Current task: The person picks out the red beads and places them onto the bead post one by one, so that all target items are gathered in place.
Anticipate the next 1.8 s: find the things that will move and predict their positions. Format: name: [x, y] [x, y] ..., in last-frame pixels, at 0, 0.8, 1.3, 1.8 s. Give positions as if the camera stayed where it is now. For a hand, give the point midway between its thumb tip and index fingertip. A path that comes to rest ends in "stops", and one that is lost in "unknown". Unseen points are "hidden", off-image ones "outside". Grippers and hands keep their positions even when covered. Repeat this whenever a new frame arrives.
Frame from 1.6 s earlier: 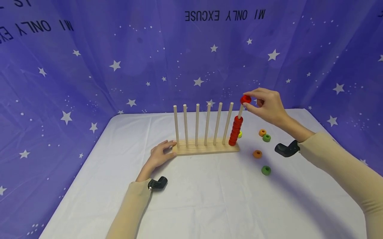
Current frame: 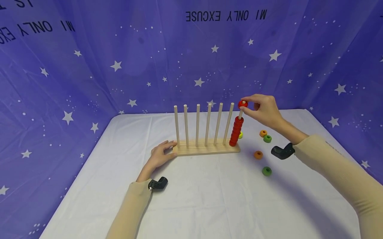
red wooden bead: [243, 104] [242, 109] [241, 112] [240, 115]
right hand: [241, 104] [241, 110] [240, 113] [240, 117]

